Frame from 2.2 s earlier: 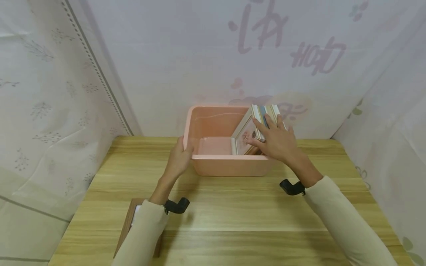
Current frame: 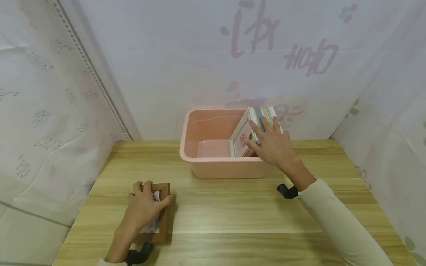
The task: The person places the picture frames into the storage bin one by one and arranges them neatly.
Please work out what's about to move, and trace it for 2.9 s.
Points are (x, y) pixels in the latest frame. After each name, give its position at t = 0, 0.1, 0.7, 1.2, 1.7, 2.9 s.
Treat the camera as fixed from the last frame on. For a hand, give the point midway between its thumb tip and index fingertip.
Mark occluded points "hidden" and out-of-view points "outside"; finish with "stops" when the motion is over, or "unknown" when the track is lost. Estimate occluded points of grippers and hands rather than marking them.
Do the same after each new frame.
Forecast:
brown wooden picture frame: (153, 212) (154, 205) (166, 151) (196, 128) (209, 117) (232, 129)
left hand: (155, 190) (156, 183) (165, 132) (198, 111) (213, 109) (236, 126)
right hand: (244, 131) (244, 131) (247, 131) (254, 131) stops

